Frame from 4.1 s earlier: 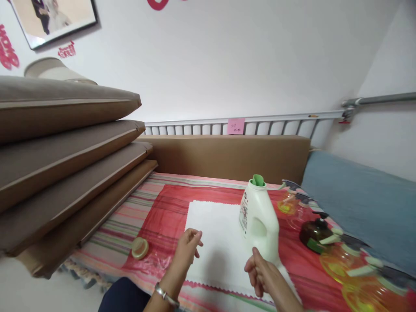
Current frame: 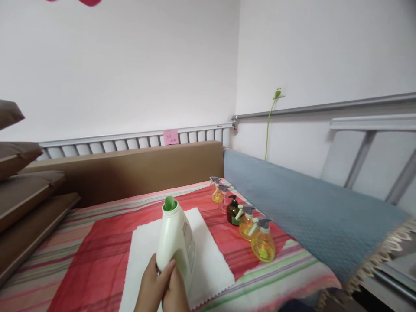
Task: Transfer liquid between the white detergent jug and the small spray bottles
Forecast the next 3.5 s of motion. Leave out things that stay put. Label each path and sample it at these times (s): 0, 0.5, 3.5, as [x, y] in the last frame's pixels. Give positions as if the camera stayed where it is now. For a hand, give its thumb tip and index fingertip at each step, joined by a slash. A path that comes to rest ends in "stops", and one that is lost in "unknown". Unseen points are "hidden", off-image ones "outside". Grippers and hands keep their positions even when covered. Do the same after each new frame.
white detergent jug: [176, 245] [166, 253] [154, 263]
ribbed yellow spray bottle: [263, 245] [263, 245] outside
grey trigger spray head: [263, 224] [263, 224] [191, 270]
left hand: [172, 259]/[168, 256] [150, 261]/[148, 258] outside/[188, 276]
right hand: [164, 262]/[160, 253] [196, 299]/[191, 291] outside/[191, 287]

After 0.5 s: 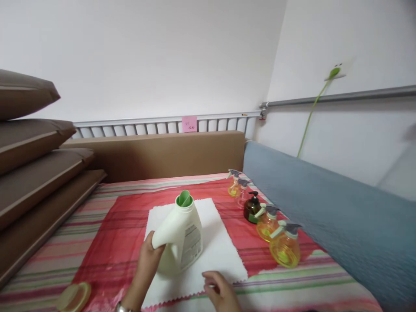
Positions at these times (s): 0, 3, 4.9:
white detergent jug: [180, 237] [172, 248] [172, 248]
ribbed yellow spray bottle: [285, 250] outside [207, 309]
grey trigger spray head: [289, 229] [203, 256] [116, 261]
left hand: [165, 241]/[164, 237] outside/[206, 268] [142, 262]/[135, 271]
right hand: [207, 284]/[202, 276] outside/[203, 273] outside/[204, 276]

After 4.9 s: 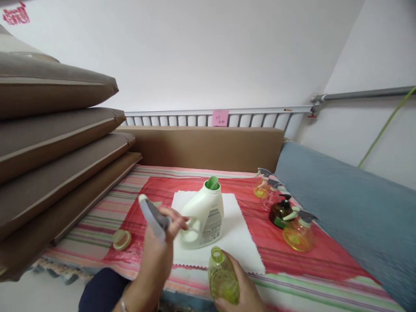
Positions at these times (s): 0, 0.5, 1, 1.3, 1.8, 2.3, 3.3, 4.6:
white detergent jug: [203, 217] [205, 216] [206, 215] [210, 223] [213, 222] [214, 222] [212, 223] [205, 210]
ribbed yellow spray bottle: [223, 277] [249, 256] [275, 235] [291, 222] [276, 203] [272, 195] [270, 178] [243, 255]
grey trigger spray head: [155, 218] [173, 212] [183, 209] [193, 206] [198, 204] [198, 204] [198, 206] [167, 205]

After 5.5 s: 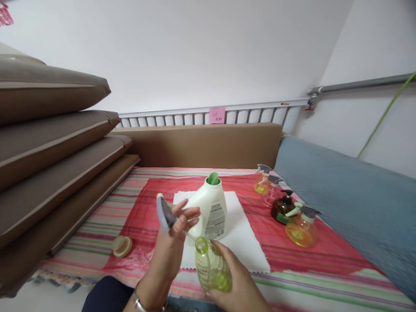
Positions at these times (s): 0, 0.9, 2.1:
ribbed yellow spray bottle: [213, 267] [215, 283] [197, 274]
grey trigger spray head: [166, 213] [182, 231] [156, 224]
left hand: [184, 214]/[185, 201] [202, 239]/[201, 249] [171, 220]/[174, 231]
right hand: [214, 290]/[211, 242] [213, 300]/[207, 254] [217, 259]/[197, 256]

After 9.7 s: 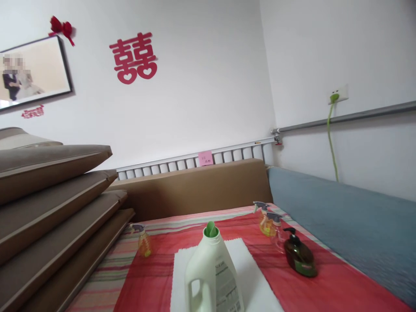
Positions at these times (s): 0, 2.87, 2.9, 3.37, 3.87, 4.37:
white detergent jug: [213, 276] [214, 283] [214, 282] [208, 298] [212, 299] [216, 298]
smooth yellow spray bottle: hidden hidden hidden [305, 278] [277, 244] [271, 234]

